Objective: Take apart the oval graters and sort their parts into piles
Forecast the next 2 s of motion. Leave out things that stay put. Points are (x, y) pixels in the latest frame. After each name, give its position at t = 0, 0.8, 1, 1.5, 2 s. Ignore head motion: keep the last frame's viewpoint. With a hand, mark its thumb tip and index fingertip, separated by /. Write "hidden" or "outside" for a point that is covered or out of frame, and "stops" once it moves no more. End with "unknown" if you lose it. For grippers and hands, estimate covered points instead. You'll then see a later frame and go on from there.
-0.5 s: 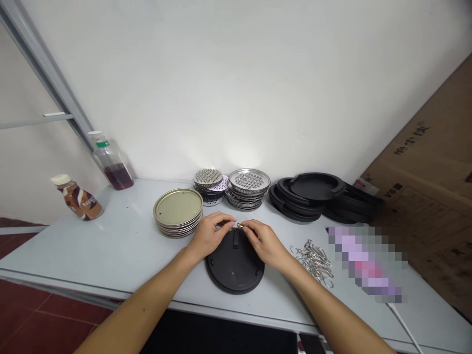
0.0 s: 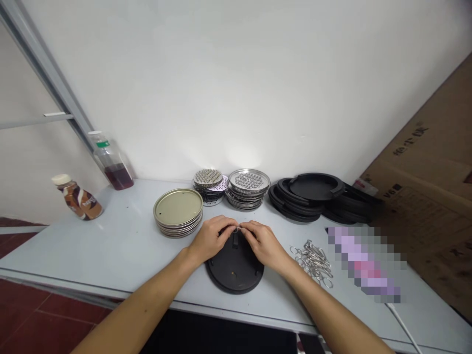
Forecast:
right hand: (242, 229)/(234, 230) (240, 231)/(233, 239) (238, 230)/(237, 242) (236, 232)/(239, 227) (246, 228)/(239, 226)

